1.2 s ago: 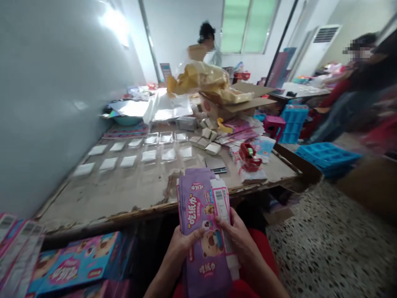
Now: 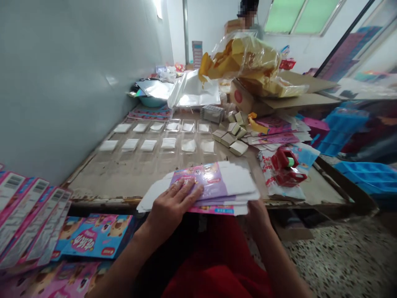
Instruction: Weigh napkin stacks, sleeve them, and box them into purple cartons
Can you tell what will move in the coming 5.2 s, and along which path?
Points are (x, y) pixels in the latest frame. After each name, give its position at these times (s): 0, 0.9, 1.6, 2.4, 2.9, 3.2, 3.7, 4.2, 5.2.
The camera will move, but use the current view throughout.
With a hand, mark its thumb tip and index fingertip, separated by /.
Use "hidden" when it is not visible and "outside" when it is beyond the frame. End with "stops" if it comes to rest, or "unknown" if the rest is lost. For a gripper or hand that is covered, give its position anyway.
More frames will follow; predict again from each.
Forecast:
stack of flat purple cartons: (202, 187) (194, 182) stops
purple cartoon carton: hidden (195, 176) (197, 184) (209, 233) (218, 229) (216, 228) (213, 189) (227, 193) (250, 250)
left hand: (185, 199)/(199, 188) (197, 176)/(195, 162) (206, 181)/(204, 170) (193, 200)/(198, 204) (219, 195)/(213, 197) (214, 206)/(215, 204) (208, 167)/(201, 165) (230, 175)/(224, 174) (281, 203)/(270, 219)
right hand: (236, 183)/(236, 180) (206, 182)/(208, 171) (202, 198)/(209, 187) (218, 195)/(213, 200) (225, 196)/(223, 194) (225, 212)/(222, 201) (306, 165)/(306, 171) (306, 168)/(306, 175) (293, 230)/(299, 234)

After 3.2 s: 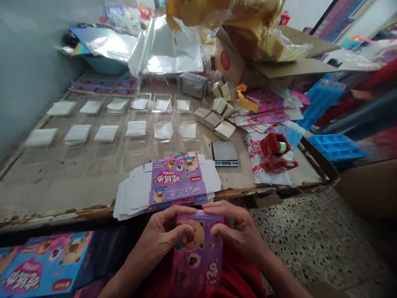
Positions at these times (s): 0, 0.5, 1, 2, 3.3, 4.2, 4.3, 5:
purple cartoon carton: (197, 252) (191, 204) (210, 214) (239, 284) (97, 248) (110, 174) (111, 168) (115, 160)
white napkin stack in clear tray: (188, 132) (188, 132) (188, 132) (188, 132) (188, 132) (172, 157) (165, 175) (136, 156)
left hand: (195, 221)/(196, 213) (182, 174)/(174, 168) (214, 188)/(206, 180) (279, 218)/(261, 228) (95, 259)/(114, 182) unknown
right hand: (208, 229)/(204, 213) (301, 155)/(297, 160) (302, 160)/(299, 166) (292, 255)/(298, 259) (180, 164)/(179, 151) (198, 151)/(192, 152) (193, 162)/(185, 165) (145, 161)/(159, 141)

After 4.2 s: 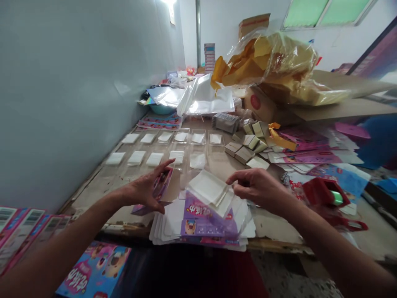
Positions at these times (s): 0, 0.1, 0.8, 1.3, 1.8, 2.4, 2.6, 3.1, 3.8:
purple cartoon carton: (162, 200) (162, 194) (171, 190) (204, 213) (187, 212) (178, 227) (181, 227) (252, 290) (267, 281)
white napkin stack in clear tray: (210, 191) (203, 210) (184, 189) hidden hidden hidden hidden hidden hidden
right hand: (236, 190)/(228, 190) (230, 202)/(222, 202) (194, 197)/(204, 178) (208, 197)/(225, 170) (206, 198)/(206, 181) (185, 211)/(183, 206) (192, 226)/(187, 216) outside/(393, 217) (384, 238)/(370, 241)

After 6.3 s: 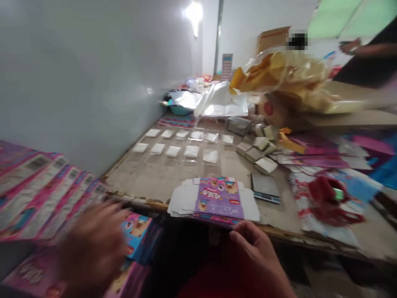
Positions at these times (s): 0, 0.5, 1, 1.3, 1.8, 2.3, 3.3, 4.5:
purple cartoon carton: (217, 196) (216, 194) (218, 195) (216, 204) (234, 212) (230, 264) (244, 276) (253, 250)
right hand: (234, 232)/(236, 237) (242, 200)/(245, 194) (235, 197)/(246, 200) (226, 213)/(231, 205) (258, 193)/(266, 178) (242, 215)/(233, 216) (258, 244)/(249, 242) (362, 201)/(363, 208)

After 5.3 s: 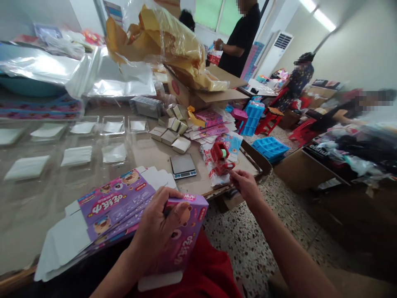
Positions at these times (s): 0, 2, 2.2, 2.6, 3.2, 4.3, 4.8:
purple cartoon carton: (177, 236) hidden outside (2, 212) (83, 190) (94, 199) (82, 220)
right hand: (228, 170)/(231, 176) (124, 156)/(130, 151) (133, 157)/(133, 156) (135, 154)/(131, 154) (112, 166)/(112, 165) (107, 179)/(102, 176) (106, 200)/(90, 189)

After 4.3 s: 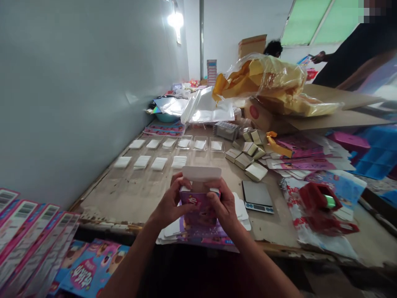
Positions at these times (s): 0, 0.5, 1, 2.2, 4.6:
purple cartoon carton: (200, 203) (198, 218) (195, 217) (240, 261) outside
left hand: (195, 203)/(188, 190) (187, 210)/(182, 199) (191, 208)/(191, 202) (235, 240)/(235, 239) unknown
right hand: (212, 191)/(207, 187) (212, 210)/(207, 198) (206, 208)/(203, 205) (359, 219)/(354, 216) unknown

